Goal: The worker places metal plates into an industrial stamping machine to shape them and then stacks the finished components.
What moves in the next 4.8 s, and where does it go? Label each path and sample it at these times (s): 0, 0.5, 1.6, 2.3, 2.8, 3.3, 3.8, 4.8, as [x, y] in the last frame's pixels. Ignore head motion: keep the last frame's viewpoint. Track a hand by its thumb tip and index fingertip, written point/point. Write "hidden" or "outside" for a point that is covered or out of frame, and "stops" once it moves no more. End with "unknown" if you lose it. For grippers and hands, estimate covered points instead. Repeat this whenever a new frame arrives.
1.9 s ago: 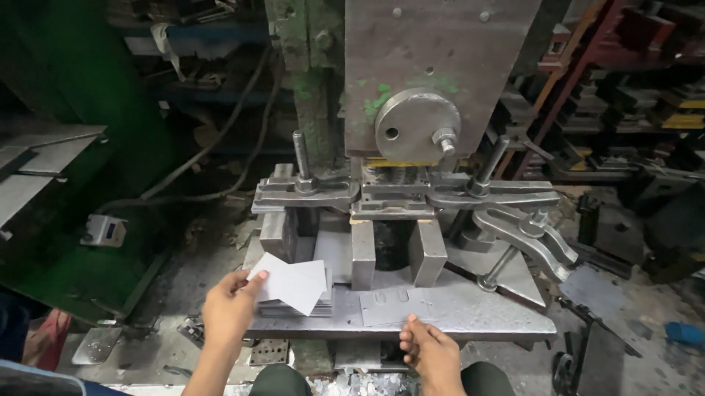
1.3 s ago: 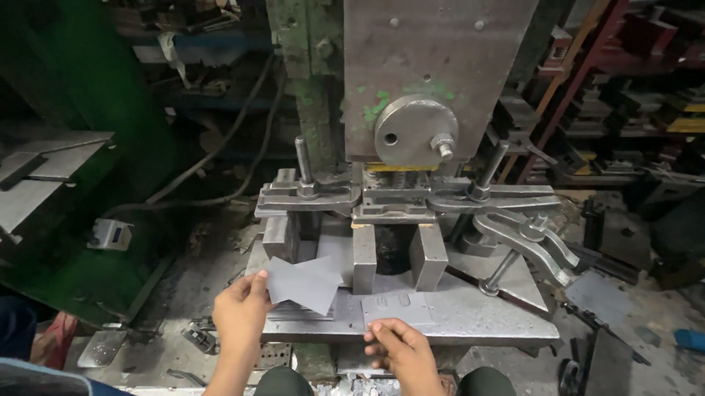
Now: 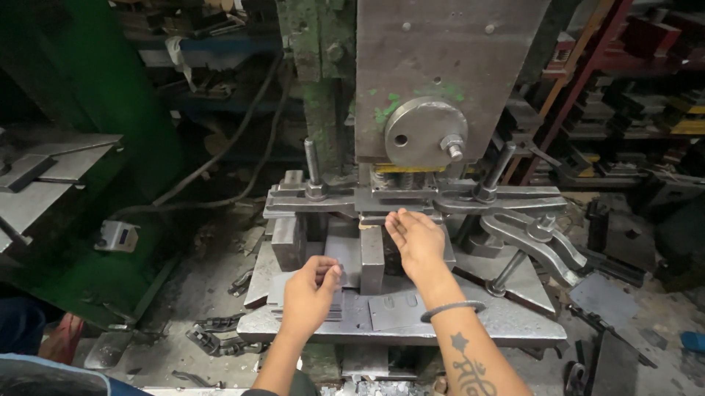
grey rectangular metal plate: [390, 200] [393, 200] [393, 200] [368, 252] [366, 244] [383, 209] [391, 201] [392, 201]
left hand: [335, 272]/[337, 268] [335, 273]/[337, 267] [337, 272]/[339, 267] [352, 246]/[353, 241] [331, 252]/[338, 247] [337, 273]/[339, 266] stops
right hand: [404, 214]/[402, 212] [407, 211]/[404, 211] [403, 209]/[399, 210] [374, 280]/[372, 261] [393, 253]/[390, 252] [408, 213]/[410, 214] [407, 214]/[409, 212] [405, 217]/[404, 213]

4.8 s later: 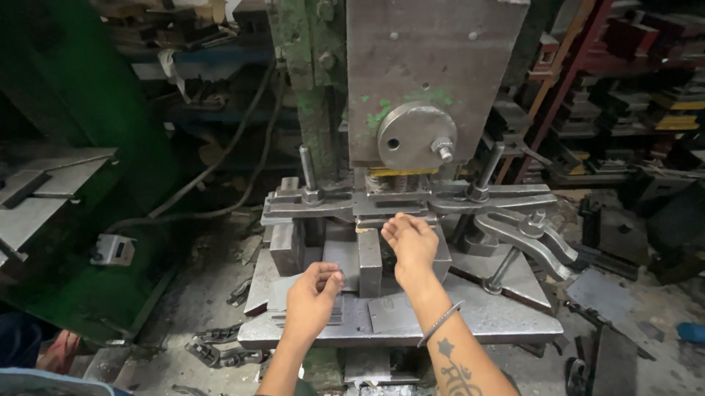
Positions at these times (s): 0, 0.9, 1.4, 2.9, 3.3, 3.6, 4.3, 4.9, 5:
grey rectangular metal plate: [387, 206] [387, 206] [389, 206] [397, 318] stops
grey rectangular metal plate: hidden hidden hidden [312, 291] [315, 282] [324, 253] [348, 285] [386, 204] [388, 201]
left hand: [337, 279]/[338, 271] [335, 281]/[336, 272] [336, 281]/[338, 273] [304, 312]/[311, 278] [310, 292]/[314, 276] [312, 257]/[313, 256] [338, 282]/[343, 276] [327, 274]/[325, 262] [329, 275]/[325, 262]
right hand: [400, 220]/[399, 217] [398, 219]/[395, 217] [400, 213]/[397, 216] [407, 361]/[400, 367] [402, 360]/[394, 364] [387, 333]/[378, 336] [362, 292]/[355, 289] [398, 215]/[399, 218] [397, 213]/[398, 214]

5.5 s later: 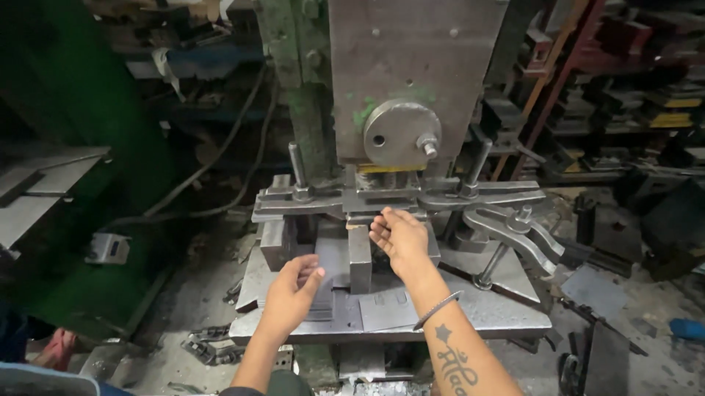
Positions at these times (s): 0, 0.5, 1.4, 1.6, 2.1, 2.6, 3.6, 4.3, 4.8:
grey rectangular metal plate: [377, 201] [378, 204] [380, 201] [381, 202] [354, 250] [350, 243] [374, 202] [378, 202] [379, 205]
left hand: [319, 275]/[315, 262] [323, 275]/[318, 263] [329, 273]/[324, 263] [329, 272]/[325, 262] [356, 249]/[354, 249] [319, 247]/[330, 246] [331, 272]/[329, 264] [331, 274]/[330, 264] [336, 277]/[330, 267]
right hand: [389, 212]/[385, 211] [391, 210]/[390, 215] [394, 208]/[393, 213] [392, 206]/[390, 209] [372, 266]/[367, 258] [372, 249]/[376, 254] [388, 209]/[389, 211] [395, 209]/[395, 213] [395, 210]/[394, 214]

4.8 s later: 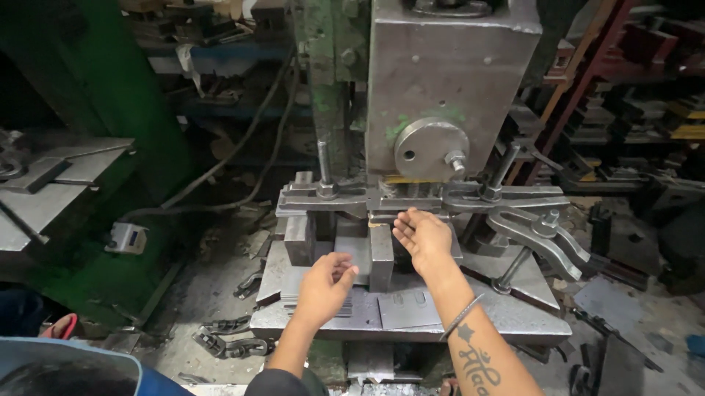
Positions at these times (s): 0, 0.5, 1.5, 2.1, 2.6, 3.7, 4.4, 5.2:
grey rectangular metal plate: [400, 201] [422, 286] [410, 312] stops
grey rectangular metal plate: hidden [321, 296] [356, 283] [401, 214] [399, 200] [401, 199] [378, 242] [392, 200]
left hand: [356, 270]/[349, 261] [350, 271]/[348, 255] [347, 256]/[361, 260] [338, 268]/[343, 269] [339, 272]/[342, 269] [340, 273]/[343, 267] [370, 256]/[376, 249] [342, 270]/[344, 263]
right hand: [413, 208]/[413, 211] [437, 297]/[430, 298] [405, 299]/[386, 297] [413, 221]/[413, 227] [410, 211]/[407, 212] [409, 208]/[404, 210] [391, 267]/[389, 252] [404, 211]/[402, 210]

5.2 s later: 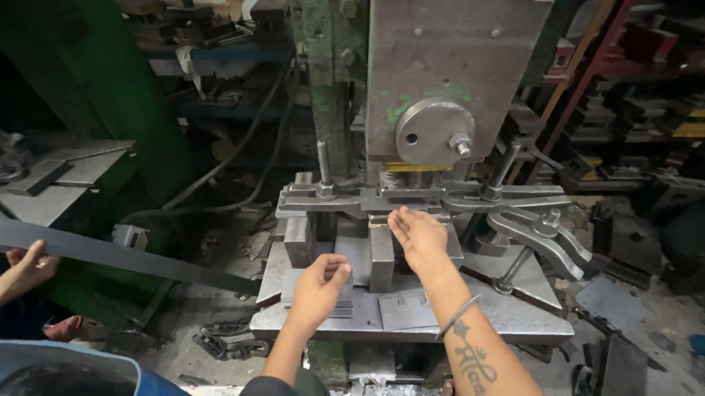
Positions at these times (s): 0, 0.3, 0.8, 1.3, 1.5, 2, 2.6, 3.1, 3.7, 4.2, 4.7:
grey rectangular metal plate: [394, 200] [402, 200] [404, 200] [403, 198] [405, 199] [423, 303] [408, 304] stops
grey rectangular metal plate: hidden hidden hidden hidden hidden [318, 286] [327, 263] [364, 298] [397, 202] stops
left hand: [345, 271]/[346, 264] [346, 271]/[346, 263] [347, 271]/[347, 264] [347, 272]/[348, 264] [348, 272]/[349, 264] [360, 286]/[351, 261] [351, 277]/[348, 237] [354, 262]/[363, 263] [340, 268]/[345, 265] stops
right hand: [406, 211]/[404, 211] [413, 210]/[412, 212] [413, 211]/[413, 211] [411, 212]/[410, 211] [413, 212]/[411, 209] [432, 316]/[430, 316] [422, 317]/[416, 321] [376, 294]/[379, 302] [405, 216]/[404, 217] [410, 212]/[408, 213] [409, 211]/[406, 211]

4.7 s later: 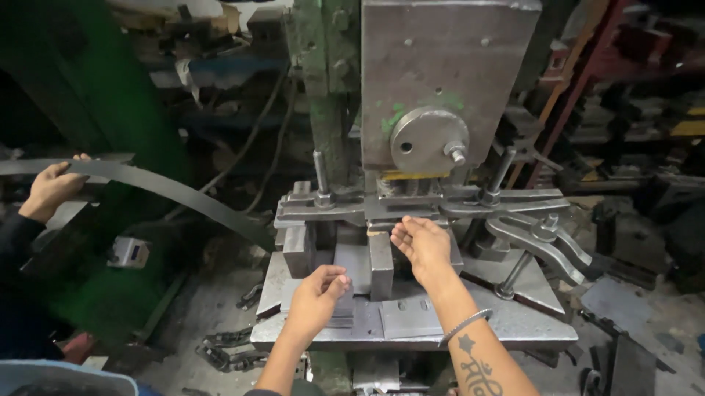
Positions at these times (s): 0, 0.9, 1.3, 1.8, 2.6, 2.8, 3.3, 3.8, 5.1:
grey rectangular metal plate: [398, 208] [374, 255] [366, 262] [396, 217] [398, 212] [398, 211] [398, 209] [414, 295] hidden
grey rectangular metal plate: hidden hidden hidden hidden hidden hidden hidden [316, 297] [351, 303]
left hand: [341, 281]/[345, 275] [335, 263]/[360, 256] [345, 275]/[355, 264] [341, 279]/[345, 271] [345, 282]/[346, 273] [345, 283]/[346, 274] [343, 281]/[347, 274] [351, 290]/[353, 274] [338, 260]/[352, 279]
right hand: [408, 221]/[405, 220] [393, 273]/[391, 264] [391, 268]/[388, 265] [406, 229]/[407, 228] [412, 221]/[411, 221] [411, 221]/[410, 221] [410, 221]/[409, 218] [432, 311]/[429, 310] [373, 304]/[373, 304]

